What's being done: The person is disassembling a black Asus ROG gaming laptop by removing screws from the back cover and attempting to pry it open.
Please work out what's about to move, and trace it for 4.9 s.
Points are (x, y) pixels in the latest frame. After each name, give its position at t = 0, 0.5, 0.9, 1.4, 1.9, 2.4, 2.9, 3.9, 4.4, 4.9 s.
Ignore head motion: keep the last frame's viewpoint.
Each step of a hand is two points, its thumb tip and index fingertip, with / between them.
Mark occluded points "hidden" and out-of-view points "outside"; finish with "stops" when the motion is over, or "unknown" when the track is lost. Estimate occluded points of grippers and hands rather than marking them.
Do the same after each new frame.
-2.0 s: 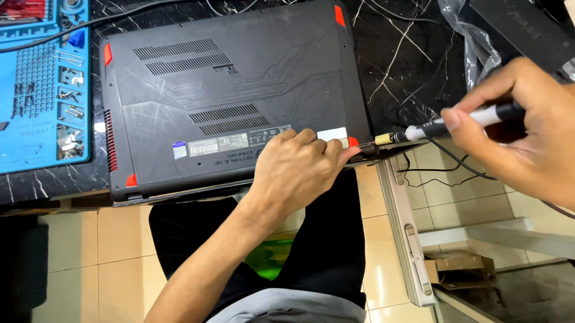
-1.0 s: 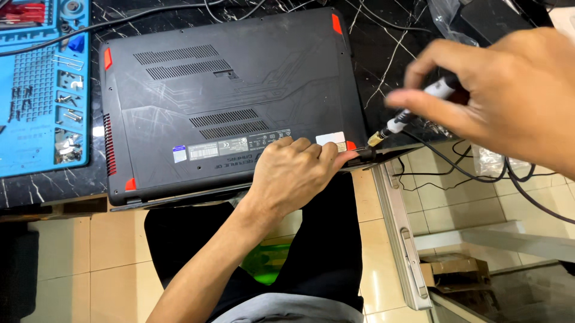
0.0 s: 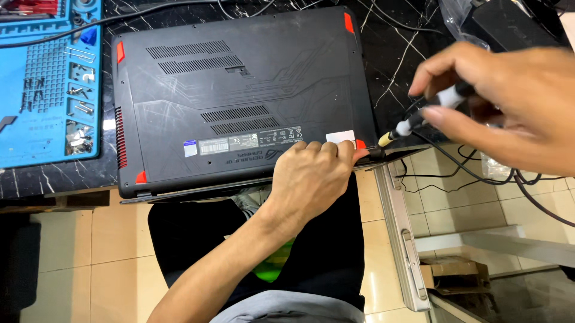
right hand: (427, 115)/(418, 89) (409, 104)/(420, 95) (421, 95)/(423, 86) (435, 108)/(421, 85) (423, 95)/(424, 82) (433, 118)/(420, 94) (426, 116)/(422, 94) (425, 107)/(421, 90) (432, 129)/(414, 99) (429, 105)/(421, 85)

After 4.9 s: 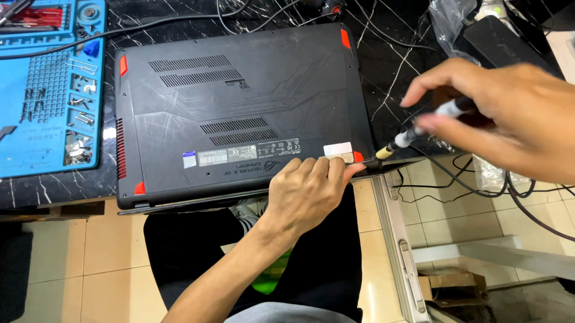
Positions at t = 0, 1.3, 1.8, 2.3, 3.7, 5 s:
black and white screwdriver with yellow tip: (422, 126) (381, 67) (371, 81) (369, 88) (400, 110) (387, 90)
metal tweezers: hidden (327, 13) hidden hidden (105, 190) (64, 258)
black laptop back cover with red feet: (243, 116) (243, 116) (243, 116) (243, 116) (245, 116) (226, 115)
left hand: (365, 165)/(329, 183) (327, 47)/(305, 37) outside unknown
right hand: (425, 119)/(417, 99) (342, 76)/(368, 78) (330, 98)/(372, 92) (338, 104)/(373, 86) (371, 100)/(365, 95) (357, 87)/(356, 61)

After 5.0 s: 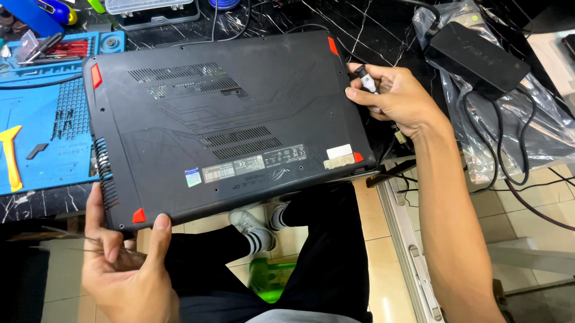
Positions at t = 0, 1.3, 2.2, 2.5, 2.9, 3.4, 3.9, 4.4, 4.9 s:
black and white screwdriver with yellow tip: (375, 94) (390, 92) (374, 82) (370, 74) (367, 76) (404, 158) (402, 182) (404, 181) (394, 183)
metal tweezers: (97, 246) (51, 169) (44, 233) (60, 224) (96, 212) (120, 211) (130, 209) (131, 209) (129, 203)
black laptop back cover with red feet: (232, 126) (240, 87) (229, 108) (234, 114) (246, 119) (248, 124) stops
left hand: (163, 215)/(122, 247) (146, 165)/(90, 193) (138, 198)/(90, 247) (147, 198)/(100, 238) (156, 196)/(116, 227) (162, 196)/(130, 221) (168, 194)/(137, 220) (168, 195)/(138, 221) (168, 194)/(146, 222)
right hand: (347, 93)/(346, 70) (359, 91)/(365, 70) (344, 85)/(353, 90) (340, 82)/(353, 81) (340, 88)/(357, 91) (372, 158)/(371, 139) (369, 169)/(375, 150) (375, 167)/(377, 149) (368, 166)/(376, 144)

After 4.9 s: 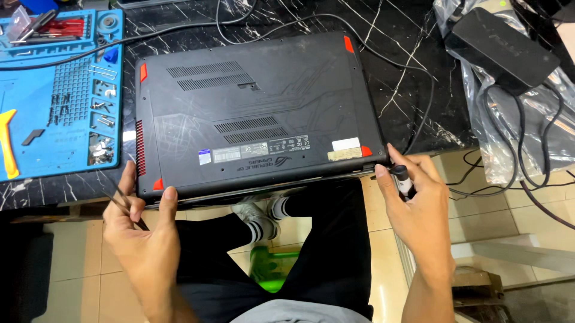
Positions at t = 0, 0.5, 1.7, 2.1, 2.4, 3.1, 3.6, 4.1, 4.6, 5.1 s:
black and white screwdriver with yellow tip: (405, 187) (427, 209) (431, 59) (443, 80) stops
metal tweezers: (124, 203) (367, 189) (429, 109) stops
left hand: (166, 193)/(142, 223) (366, 218)/(347, 189) (395, 155)/(395, 147) (375, 160)/(369, 143) (385, 153)/(378, 141) (392, 158)/(385, 143) (382, 165)/(385, 151) (382, 158)/(383, 145) (388, 167)/(380, 149) (388, 168)/(381, 149)
right hand: (380, 169)/(388, 144) (397, 185)/(389, 167) (430, 68)/(441, 54) (422, 155)/(417, 142) (397, 184)/(395, 164) (388, 215)/(383, 178) (394, 206)/(389, 172) (392, 191)/(392, 164) stops

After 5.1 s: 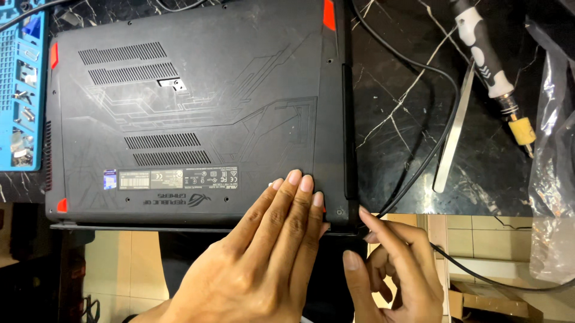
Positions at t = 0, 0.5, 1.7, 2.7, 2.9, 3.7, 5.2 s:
left hand: (303, 253)/(322, 202) (304, 248)/(320, 200) (73, 185)/(24, 163) (13, 196)/(10, 156) (8, 191)/(13, 154) (248, 231)/(270, 184) (337, 203)/(356, 208)
right hand: (352, 251)/(363, 212) (349, 251)/(362, 211) (334, 241)/(361, 206) (327, 250)/(351, 201) (329, 251)/(354, 201) (322, 235)/(369, 197) (326, 216)/(363, 216)

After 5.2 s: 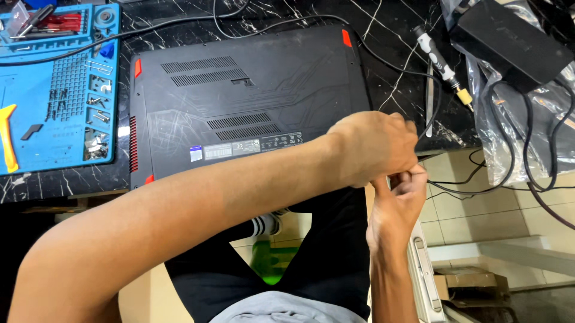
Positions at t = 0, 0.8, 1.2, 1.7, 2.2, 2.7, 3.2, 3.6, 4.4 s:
black and white screwdriver with yellow tip: (443, 68) (443, 68) (443, 68) (443, 68) (443, 68) (443, 68) (443, 68) (443, 68) (476, 26)
left hand: (363, 161)/(379, 158) (367, 159)/(375, 161) (368, 167)/(388, 170) (371, 161)/(377, 166) (378, 162)/(374, 166) (382, 165)/(374, 167) (369, 165)/(383, 170) (368, 156)/(378, 148) (373, 159)/(394, 135)
right hand: (366, 160)/(389, 155) (369, 161)/(392, 167) (372, 159)/(397, 161) (361, 159)/(385, 157) (354, 158)/(380, 152) (350, 157)/(374, 147) (373, 167)/(397, 153) (454, 92)/(464, 71) (473, 48)/(488, 30)

